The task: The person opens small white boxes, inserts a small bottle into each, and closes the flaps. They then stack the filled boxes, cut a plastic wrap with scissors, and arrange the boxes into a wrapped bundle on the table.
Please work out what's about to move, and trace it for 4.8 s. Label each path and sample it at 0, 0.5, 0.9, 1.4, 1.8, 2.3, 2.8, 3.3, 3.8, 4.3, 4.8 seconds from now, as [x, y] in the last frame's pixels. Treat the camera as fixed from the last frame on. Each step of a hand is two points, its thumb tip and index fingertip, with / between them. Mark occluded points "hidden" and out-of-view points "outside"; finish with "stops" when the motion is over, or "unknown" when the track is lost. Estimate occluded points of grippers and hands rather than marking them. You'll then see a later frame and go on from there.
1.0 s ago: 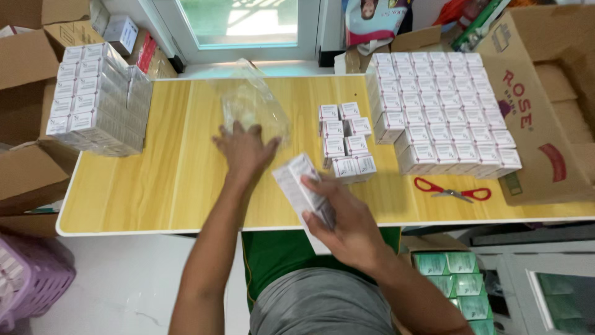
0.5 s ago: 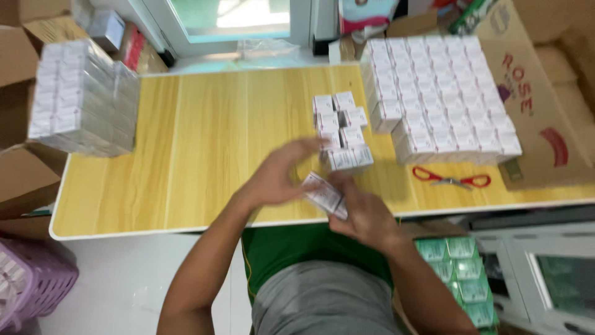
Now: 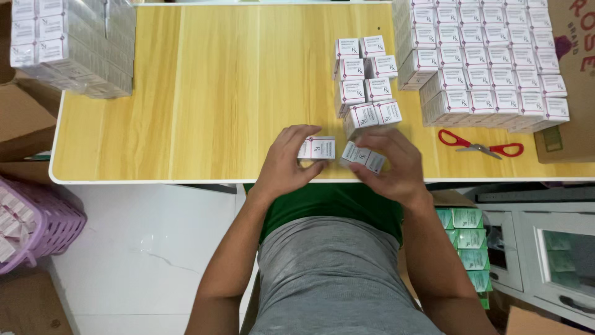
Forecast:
small white medicine box: [317, 149] [317, 148] [319, 148] [317, 152] [306, 146] [315, 161] [322, 164] [322, 166] [323, 164] [324, 164] [330, 161]
small white medicine box: [363, 158] [366, 153] [369, 158] [371, 150] [368, 148] [383, 143] stops
left hand: [321, 163]/[317, 132] [320, 159]/[316, 134] [323, 161]/[319, 133] [322, 163]/[315, 138] [319, 153]/[306, 117] [317, 176]/[322, 142] [319, 182]/[324, 152] [320, 185]/[322, 141] [320, 177]/[321, 143] [320, 179]/[323, 142] [320, 179]/[323, 149]
right hand: [353, 164]/[362, 142] [368, 166]/[378, 137] [373, 171]/[375, 142] [381, 157]/[380, 141] [361, 157]/[385, 139] [357, 165]/[363, 160] [347, 168]/[352, 163] [333, 180]/[350, 158] [344, 179]/[353, 156] [342, 178]/[353, 156] [352, 173]/[356, 154]

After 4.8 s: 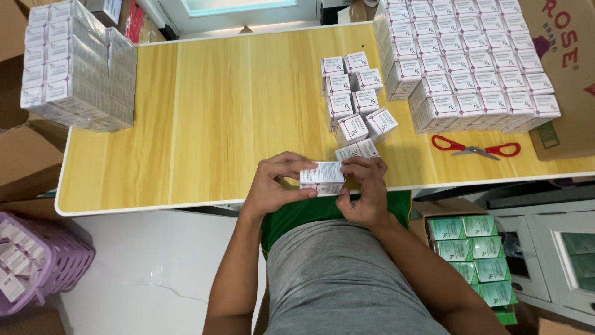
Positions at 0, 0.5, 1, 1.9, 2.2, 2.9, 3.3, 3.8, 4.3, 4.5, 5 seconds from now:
small white medicine box: [322, 177] [323, 179] [319, 178] [317, 174] [314, 168] [310, 163] [311, 161] [311, 162] [314, 169] [309, 173] [306, 166]
left hand: [313, 194]/[314, 165] [314, 195]/[315, 168] [309, 189]/[312, 165] [307, 184]/[308, 160] [301, 177]/[300, 157] [300, 174]/[296, 155] [300, 173]/[298, 153] [301, 175]/[299, 152] [306, 180]/[309, 157] [313, 194]/[317, 158] [310, 187]/[311, 144]
right hand: [344, 188]/[346, 169] [346, 187]/[344, 169] [358, 184]/[348, 169] [351, 172]/[346, 167] [347, 178]/[348, 168] [336, 177]/[338, 162] [336, 176]/[336, 166] [337, 178]/[338, 164] [339, 182]/[342, 157] [339, 182]/[334, 159] [338, 184]/[351, 163]

